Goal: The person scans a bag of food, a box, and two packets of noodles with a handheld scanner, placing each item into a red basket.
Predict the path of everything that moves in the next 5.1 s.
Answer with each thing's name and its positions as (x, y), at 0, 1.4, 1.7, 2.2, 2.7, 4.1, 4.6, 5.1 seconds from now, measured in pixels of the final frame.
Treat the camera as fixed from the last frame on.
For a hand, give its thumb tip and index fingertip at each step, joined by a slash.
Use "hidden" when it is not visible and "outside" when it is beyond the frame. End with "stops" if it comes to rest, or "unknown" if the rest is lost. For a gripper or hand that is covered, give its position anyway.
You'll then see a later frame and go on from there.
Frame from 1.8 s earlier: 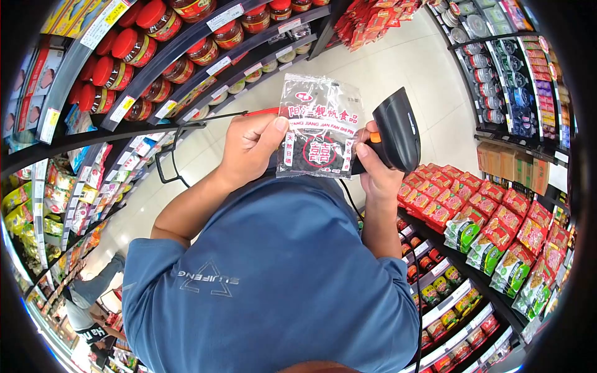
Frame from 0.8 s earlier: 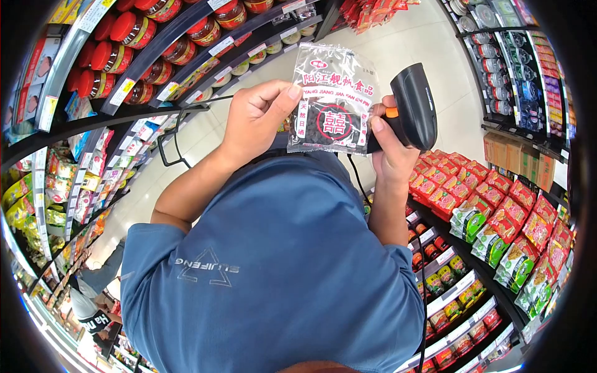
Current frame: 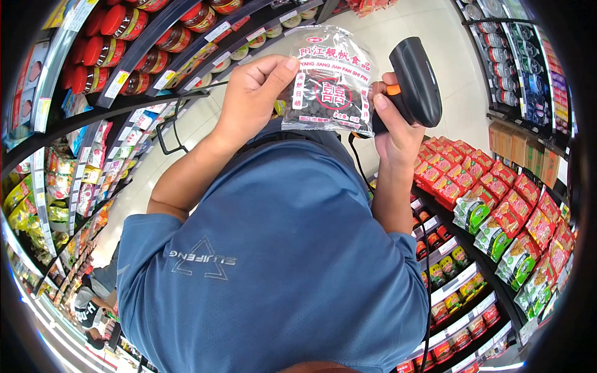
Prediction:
black handheld barcode scanner: (415, 84) (413, 108) (393, 120) (358, 135) (311, 156) (320, 169) (437, 144) (430, 117)
clear bag of black beans: (328, 82) (214, 59) (205, 61) (200, 47) (193, 50) (223, 26) (335, 101) (348, 115)
left hand: (292, 63)/(307, 69) (263, 41)/(263, 59) (255, 29)/(260, 62) (247, 19)/(243, 51) (238, 21)/(239, 43) (265, 6)/(281, 16) (362, 93)/(397, 121) (358, 109)/(390, 136)
right hand: (378, 98)/(391, 73) (372, 119)/(382, 90) (351, 134)/(356, 111) (336, 158)/(340, 125) (316, 190)/(306, 139) (317, 189)/(326, 154) (401, 148)/(425, 104) (397, 142)/(408, 107)

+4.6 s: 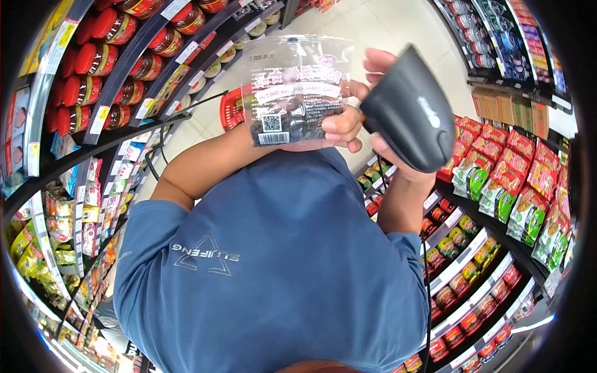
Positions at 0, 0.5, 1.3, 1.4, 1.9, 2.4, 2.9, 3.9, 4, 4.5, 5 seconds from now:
black handheld barcode scanner: (410, 112) (394, 86) (397, 77) (397, 77) (392, 75) (390, 77) (375, 70) (279, 95) (282, 82) (282, 70) (324, 92)
clear bag of black beans: (297, 91) (314, 102) (320, 92) (319, 91) (314, 85) (317, 88) (309, 89) (234, 149) (236, 141) (224, 102) (261, 105)
left hand: (322, 78)/(362, 96) (323, 95)/(363, 116) (272, 79)/(310, 88) (273, 80)/(306, 82) (269, 77)/(305, 87) (276, 81)/(309, 86) (273, 81)/(307, 92) (231, 152)/(275, 125) (229, 137)/(262, 100) (214, 99)/(206, 92) (255, 106)/(249, 107)
right hand: (373, 123)/(390, 77) (368, 117)/(371, 82) (370, 100)/(372, 58) (369, 102)/(370, 59) (365, 105)/(374, 65) (366, 108)/(378, 65) (353, 105)/(361, 58) (267, 133)/(265, 101) (266, 120)/(263, 91) (277, 94)/(273, 80) (331, 106)/(327, 96)

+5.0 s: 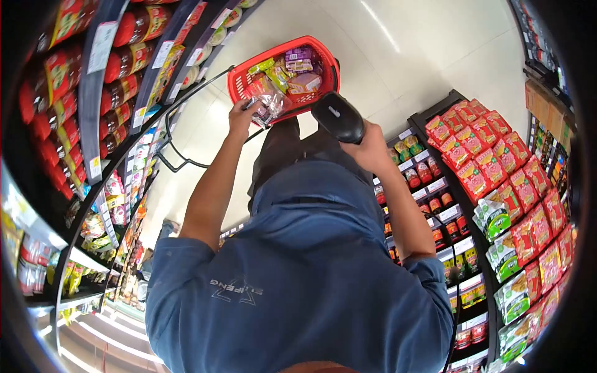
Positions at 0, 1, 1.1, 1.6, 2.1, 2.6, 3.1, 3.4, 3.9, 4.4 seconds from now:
black handheld barcode scanner: (338, 117) (339, 94) (341, 94) (357, 92) (367, 91) (315, 144) (214, 291) (212, 295) (199, 303) (208, 303)
clear bag of black beans: (266, 102) (293, 59) (293, 59) (293, 59) hidden hidden hidden hidden hidden hidden
clear bag of black beans: hidden outside outside outside (272, 28) (144, 183) (124, 273) (128, 294) (125, 294) (128, 299)
left hand: (259, 103)/(253, 101) (270, 5)/(268, 3) outside outside (251, 20)/(257, 22) (118, 184)/(128, 166) (104, 276)/(115, 283) (114, 300)/(121, 303) (113, 303)/(118, 304) (119, 309)/(122, 309)
right hand: (343, 144)/(342, 123) (344, 106)/(346, 96) (346, 107)/(347, 96) (360, 107)/(363, 96) (372, 112)/(375, 99) (314, 169)/(317, 152) (225, 309)/(215, 283) (227, 312)/(212, 287) (216, 312)/(196, 295) (223, 314)/(209, 297)

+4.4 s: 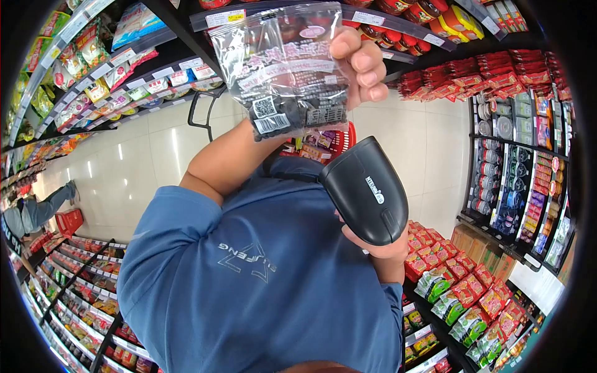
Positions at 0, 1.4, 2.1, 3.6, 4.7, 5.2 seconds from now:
black handheld barcode scanner: (366, 191) (374, 203) (354, 218) (377, 175) (406, 175) (412, 165)
clear bag of black beans: (285, 72) (314, 86) (329, 106) (385, 117) (382, 136) (388, 134)
left hand: (326, 48)/(330, 54) (323, 81)/(358, 72) (342, 80)/(372, 101) (369, 86)/(374, 95) (375, 108)/(371, 118) (381, 123)/(382, 118)
right hand: (344, 234)/(351, 194) (349, 237)/(356, 200) (339, 220)/(345, 192) (360, 194)/(385, 155) (389, 193)/(390, 162) (400, 182)/(401, 157)

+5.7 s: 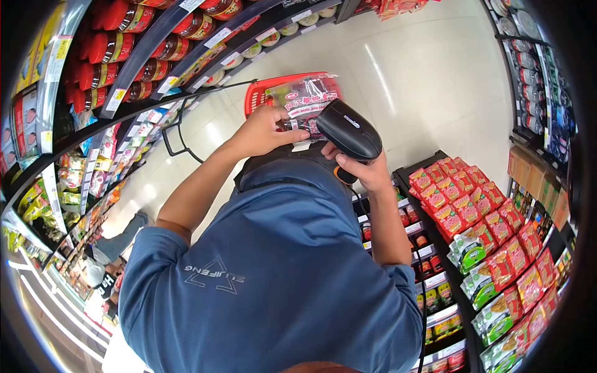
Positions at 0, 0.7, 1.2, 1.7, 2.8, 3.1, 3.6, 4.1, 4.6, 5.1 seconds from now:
black handheld barcode scanner: (349, 131) (348, 110) (340, 119) (341, 122) (318, 133) (312, 136) (305, 136) (324, 113) (337, 112) (365, 116)
clear bag of black beans: hidden (298, 100) (298, 100) (298, 100) (298, 100) (301, 99) (296, 101) (291, 112) (303, 102) (304, 75)
clear bag of black beans: (306, 107) (306, 51) (304, 4) hidden hidden hidden hidden hidden hidden hidden
left hand: (301, 138)/(298, 126) (309, 62)/(301, 64) (307, 12)/(301, 15) outside (299, 108)/(295, 107) (299, 100)/(294, 90) (296, 103)/(295, 103) (287, 98)/(295, 98) (289, 116)/(296, 107) (293, 84)/(293, 81)
right hand: (337, 159)/(337, 130) (349, 129)/(347, 114) (344, 132)/(343, 119) (343, 131)/(342, 122) (320, 142)/(318, 132) (315, 145)/(313, 134) (309, 147)/(307, 135) (316, 133)/(317, 110) (326, 134)/(327, 107) (355, 131)/(358, 112)

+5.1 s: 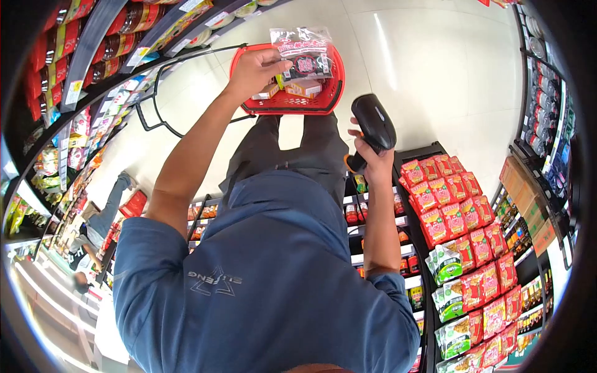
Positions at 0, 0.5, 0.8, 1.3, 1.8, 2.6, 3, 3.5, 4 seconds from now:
black handheld barcode scanner: (373, 123) (377, 113) (378, 106) (375, 111) (354, 111) (320, 123) (322, 121) (300, 130) (259, 165)
clear bag of black beans: (303, 54) outside outside hidden hidden hidden hidden hidden hidden
red and white food box: (304, 89) (304, 89) (304, 89) (304, 89) (304, 89) (304, 89) (305, 84) (278, 83) (221, 105)
left hand: (287, 67)/(288, 62) outside outside outside (280, 48)/(276, 51) (289, 70)/(286, 68) (307, 90)/(306, 81) (270, 85)/(269, 78) (191, 95)/(204, 88)
right hand: (357, 141)/(366, 116) (364, 130)/(368, 112) (368, 118)/(370, 111) (367, 121)/(370, 114) (347, 123)/(348, 118) (313, 134)/(316, 128) (314, 130)/(318, 125) (294, 146)/(299, 131) (259, 187)/(262, 160)

